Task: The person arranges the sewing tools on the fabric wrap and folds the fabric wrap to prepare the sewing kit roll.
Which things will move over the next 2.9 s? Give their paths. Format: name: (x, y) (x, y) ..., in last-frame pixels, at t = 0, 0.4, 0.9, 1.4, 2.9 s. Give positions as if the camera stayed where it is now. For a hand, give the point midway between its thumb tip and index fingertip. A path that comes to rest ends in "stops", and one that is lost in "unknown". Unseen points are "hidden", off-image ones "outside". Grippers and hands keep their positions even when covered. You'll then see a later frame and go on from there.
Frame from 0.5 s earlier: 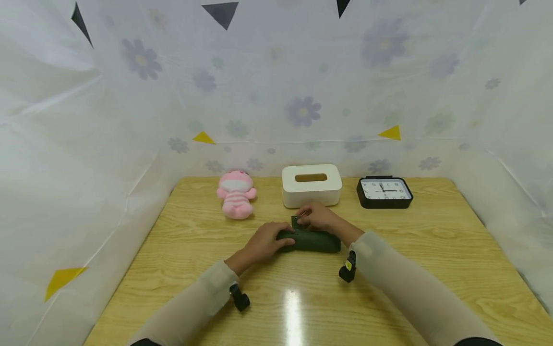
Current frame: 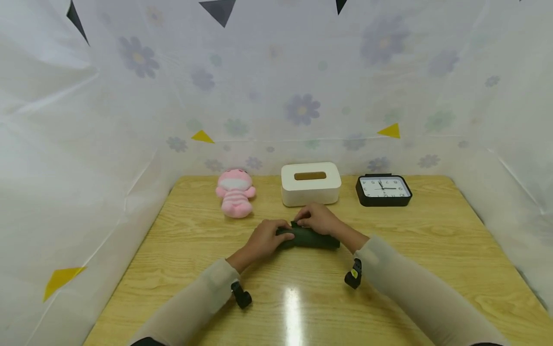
right hand: (298, 222) (297, 223) (298, 225) (298, 230) (302, 235)

